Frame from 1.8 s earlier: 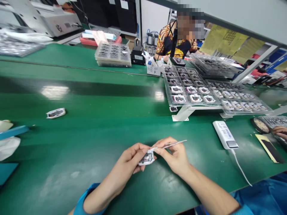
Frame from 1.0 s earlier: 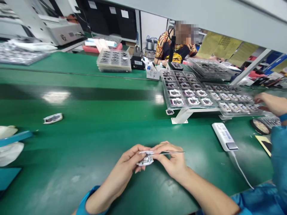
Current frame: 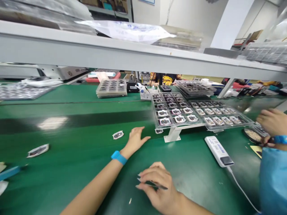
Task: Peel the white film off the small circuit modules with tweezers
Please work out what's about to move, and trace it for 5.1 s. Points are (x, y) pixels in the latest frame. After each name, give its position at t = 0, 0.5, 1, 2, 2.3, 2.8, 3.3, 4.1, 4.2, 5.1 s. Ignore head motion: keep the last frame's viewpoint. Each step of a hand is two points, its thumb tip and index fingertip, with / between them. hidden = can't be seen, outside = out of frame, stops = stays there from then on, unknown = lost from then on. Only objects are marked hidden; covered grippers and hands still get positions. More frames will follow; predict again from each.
metal tweezers: (153, 185) (153, 188) (150, 188) (149, 194) (154, 189) (164, 165) (161, 169) (161, 165) stops
small white circuit module: (118, 136) (114, 135) (109, 135) (102, 136) stops
small white circuit module: (159, 131) (159, 131) (159, 131) (159, 131) (150, 137) (135, 180) (129, 178) stops
left hand: (148, 134)/(145, 127) (116, 134)/(114, 129) (116, 134)/(113, 132) (145, 133)/(143, 127) (153, 133)/(152, 129) (144, 183)/(143, 167) (142, 186)/(145, 172) (140, 175)/(142, 172) (140, 175)/(141, 173) (142, 180)/(141, 174)
right hand: (138, 185)/(139, 185) (139, 187)/(138, 189) (137, 187)/(135, 191) (135, 195)/(136, 195) (139, 188)/(140, 189) (147, 170)/(149, 169) (145, 173)/(146, 173) (145, 171)/(148, 170) stops

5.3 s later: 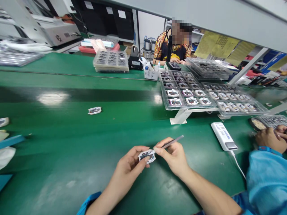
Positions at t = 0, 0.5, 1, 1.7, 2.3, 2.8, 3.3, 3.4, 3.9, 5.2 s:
metal tweezers: (169, 144) (170, 144) (170, 144) (170, 145) (169, 154) (167, 148) (168, 146) (168, 146) (169, 146) (168, 149)
left hand: (152, 158)/(150, 151) (151, 157)/(150, 152) (151, 158)/(151, 152) (151, 158)/(151, 151) (149, 152)/(148, 150) (147, 151)/(150, 152) (149, 155)/(151, 153) stops
right hand: (153, 149)/(157, 148) (155, 150)/(158, 149) (155, 149)/(158, 148) (155, 151)/(157, 150) (152, 155)/(152, 157) (151, 153)/(154, 153) (153, 150)/(156, 151) (153, 150)/(156, 151) (153, 151)/(156, 151) (151, 155)/(154, 155)

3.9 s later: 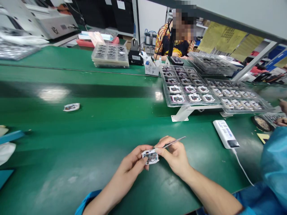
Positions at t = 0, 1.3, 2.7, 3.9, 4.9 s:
metal tweezers: (170, 143) (170, 147) (173, 159) (170, 150) (166, 153)
small white circuit module: (150, 156) (149, 158) (144, 162) (145, 161) (146, 158)
left hand: (152, 155)/(154, 150) (151, 153)/(152, 153) (149, 150)/(147, 158) (151, 150)/(148, 158) (149, 151)/(148, 153)
right hand: (155, 148)/(157, 149) (152, 152)/(155, 153) (152, 161)/(151, 162) (152, 154)/(153, 156) (152, 154)/(153, 157)

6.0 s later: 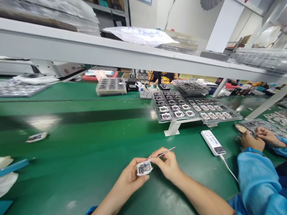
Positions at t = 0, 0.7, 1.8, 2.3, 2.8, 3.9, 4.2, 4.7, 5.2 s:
metal tweezers: (162, 153) (161, 147) hidden (160, 147) (161, 147) (160, 159) (160, 159) (160, 160) (158, 167)
small white circuit module: (144, 168) (138, 151) (112, 124) stops
small white circuit module: hidden hidden hidden hidden (158, 127) (141, 166) stops
left hand: (150, 174)/(147, 163) (141, 154)/(138, 146) unknown
right hand: (150, 159)/(152, 159) (154, 148)/(155, 148) unknown

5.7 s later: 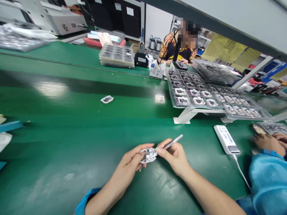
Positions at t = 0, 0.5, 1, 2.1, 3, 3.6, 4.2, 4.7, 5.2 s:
metal tweezers: (170, 145) (173, 151) (172, 145) stops
left hand: (148, 152)/(153, 147) (151, 149)/(154, 148) (154, 156)/(156, 148) (153, 151)/(152, 148) (151, 149)/(154, 150) (153, 155)/(156, 152) (153, 157)/(156, 152) (154, 154)/(155, 151) (151, 149)/(154, 153)

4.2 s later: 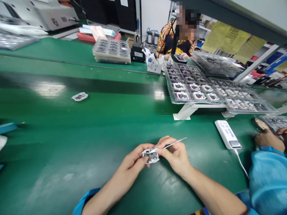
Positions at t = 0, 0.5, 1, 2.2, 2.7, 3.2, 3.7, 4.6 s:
metal tweezers: (171, 144) (170, 144) (172, 143) (173, 148) (172, 149) (171, 151) (170, 152) (166, 160)
small white circuit module: (151, 156) (150, 155) (150, 156) (148, 159) (148, 159) (149, 159) (148, 157) (140, 128)
left hand: (152, 155)/(156, 150) (153, 152)/(155, 148) (150, 147)/(153, 151) (151, 151)/(152, 155) (152, 149)/(151, 156) (153, 149)/(152, 156) (153, 152)/(153, 152) (145, 130)/(143, 126)
right hand: (156, 149)/(158, 149) (155, 149)/(157, 147) (156, 148)/(159, 145) (156, 152)/(158, 152) (154, 154)/(154, 153) (155, 153)/(155, 154) (154, 153)/(154, 155) (150, 162)/(151, 162)

